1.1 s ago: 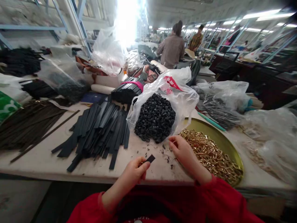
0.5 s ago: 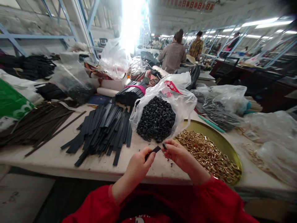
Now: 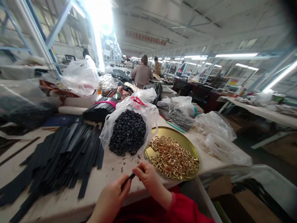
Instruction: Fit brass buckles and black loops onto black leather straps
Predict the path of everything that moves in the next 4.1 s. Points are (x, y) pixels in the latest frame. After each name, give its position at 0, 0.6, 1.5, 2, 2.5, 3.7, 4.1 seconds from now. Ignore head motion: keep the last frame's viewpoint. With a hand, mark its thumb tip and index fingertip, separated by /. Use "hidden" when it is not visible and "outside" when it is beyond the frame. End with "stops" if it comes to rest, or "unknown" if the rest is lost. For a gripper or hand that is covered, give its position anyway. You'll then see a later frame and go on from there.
black leather strap: (129, 180) (122, 187) hidden hidden (127, 190) outside outside
small black loop: (133, 175) (127, 182) hidden hidden hidden hidden hidden
left hand: (129, 180)/(130, 185) (124, 191)/(128, 198) unknown
right hand: (133, 167)/(138, 174) (130, 184)/(130, 183) unknown

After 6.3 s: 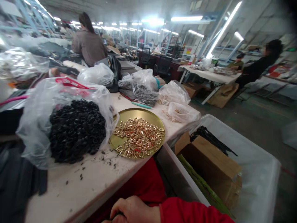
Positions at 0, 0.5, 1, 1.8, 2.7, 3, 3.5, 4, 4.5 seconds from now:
black leather strap: hidden (87, 191) (76, 192) (59, 199) stops
black leather strap: hidden hidden hidden outside outside (63, 193) (72, 211) (81, 189) (85, 180)
small black loop: hidden hidden hidden hidden (93, 155) (85, 163) (76, 201) hidden hidden
right hand: (113, 222)/(110, 215) (88, 188)/(90, 186) (91, 176)/(94, 171) (69, 188)/(74, 192) (95, 157)/(94, 156) (84, 167)/(89, 165) (72, 203)/(82, 194) (108, 162)/(109, 162) (105, 163)/(108, 163)

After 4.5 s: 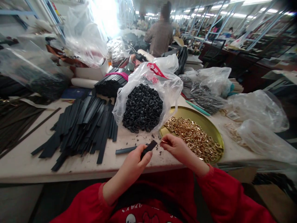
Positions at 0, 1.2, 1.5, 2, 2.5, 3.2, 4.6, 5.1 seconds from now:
black leather strap: (148, 149) (146, 162) (144, 168) (146, 167) (148, 164) (148, 170) (141, 153) (143, 160)
brass buckle: (162, 142) (153, 159) (150, 163) (148, 163) (143, 166) (145, 172) hidden (142, 162)
small black loop: hidden hidden hidden hidden hidden hidden (145, 152) (145, 158)
left hand: (151, 153)/(151, 154) (146, 165)/(147, 170) (149, 169)/(148, 178) (149, 172)/(149, 176) (146, 171)/(145, 177) (147, 177)/(143, 186) (143, 157)/(141, 161) (142, 165)/(144, 158)
right hand: (161, 145)/(162, 146) (155, 159)/(154, 159) (152, 164)/(152, 164) (149, 166)/(152, 168) (147, 168)/(149, 168) (145, 172)/(150, 169) (146, 147)/(150, 150) (144, 155)/(146, 152)

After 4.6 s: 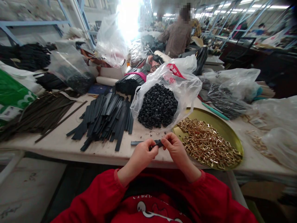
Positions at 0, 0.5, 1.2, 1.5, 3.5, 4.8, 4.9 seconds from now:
black leather strap: (155, 145) (156, 151) (152, 154) (157, 154) (136, 139) stops
brass buckle: hidden (155, 153) (156, 155) (167, 153) (150, 134) stops
small black loop: (160, 143) (159, 149) hidden hidden hidden hidden hidden
heap of brass buckles: (208, 144) (208, 144) (208, 144) (208, 144) (192, 137) (195, 136) (195, 136)
left hand: (157, 147)/(156, 152) (156, 154)/(158, 149) (154, 155)/(153, 153) (157, 158)/(156, 156) (122, 121)/(119, 119) (149, 147)/(151, 151) (150, 149)/(151, 154)
right hand: (161, 139)/(164, 143) (159, 146)/(160, 144) (156, 152)/(161, 156) (159, 152)/(160, 149) (199, 131)/(204, 129) (158, 138)/(155, 136) (159, 140)/(156, 138)

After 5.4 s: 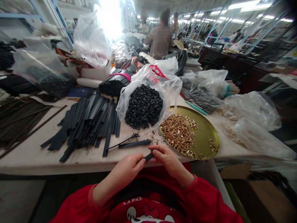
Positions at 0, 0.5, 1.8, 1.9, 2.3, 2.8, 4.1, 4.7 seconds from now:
black leather strap: (148, 157) (150, 155) (154, 153) (155, 154) (156, 150) (155, 148) (151, 155) (135, 139)
brass buckle: hidden hidden hidden hidden (161, 147) (153, 150) (147, 157) (146, 155)
left hand: (145, 160)/(143, 169) (146, 157)/(144, 166) (151, 158)/(153, 165) (152, 158)/(153, 165) (157, 151)/(158, 155) (156, 152)/(154, 155) (152, 159)/(147, 164) (137, 139)/(137, 144)
right hand: (152, 152)/(149, 150) (156, 149)/(149, 152) (170, 145)/(171, 146) (170, 144)/(171, 146) (162, 146)/(164, 148) (156, 148)/(156, 152) (151, 155)/(154, 158) (146, 125)/(146, 127)

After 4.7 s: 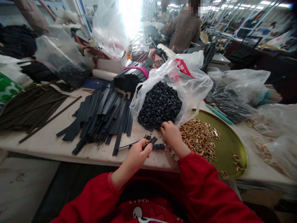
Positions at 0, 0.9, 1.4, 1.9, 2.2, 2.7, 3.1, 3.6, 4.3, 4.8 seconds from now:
black leather strap: (150, 143) (155, 162) (156, 165) (159, 164) (163, 179) (163, 186) (164, 193) (160, 180) (160, 165) (155, 162)
brass buckle: (161, 165) (158, 162) (160, 164) (171, 163) hidden hidden hidden hidden hidden hidden
small black loop: (162, 127) (162, 161) hidden hidden hidden hidden hidden hidden hidden hidden
left hand: (152, 144)/(151, 149) (157, 163)/(155, 159) (158, 165)/(154, 165) (161, 170)/(162, 164) (163, 182)/(164, 175) (161, 190)/(167, 179) (160, 191)/(157, 204) (158, 185)/(155, 194) (160, 171)/(155, 184) (159, 168)/(159, 172)
right hand: (161, 128)/(161, 129) (164, 160)/(163, 157) (163, 167)/(160, 169) (163, 161)/(162, 160) (165, 177)/(163, 178) (165, 187)/(163, 186) (167, 191)/(165, 190) (164, 180)/(162, 179) (162, 166)/(160, 166) (159, 161)/(156, 160)

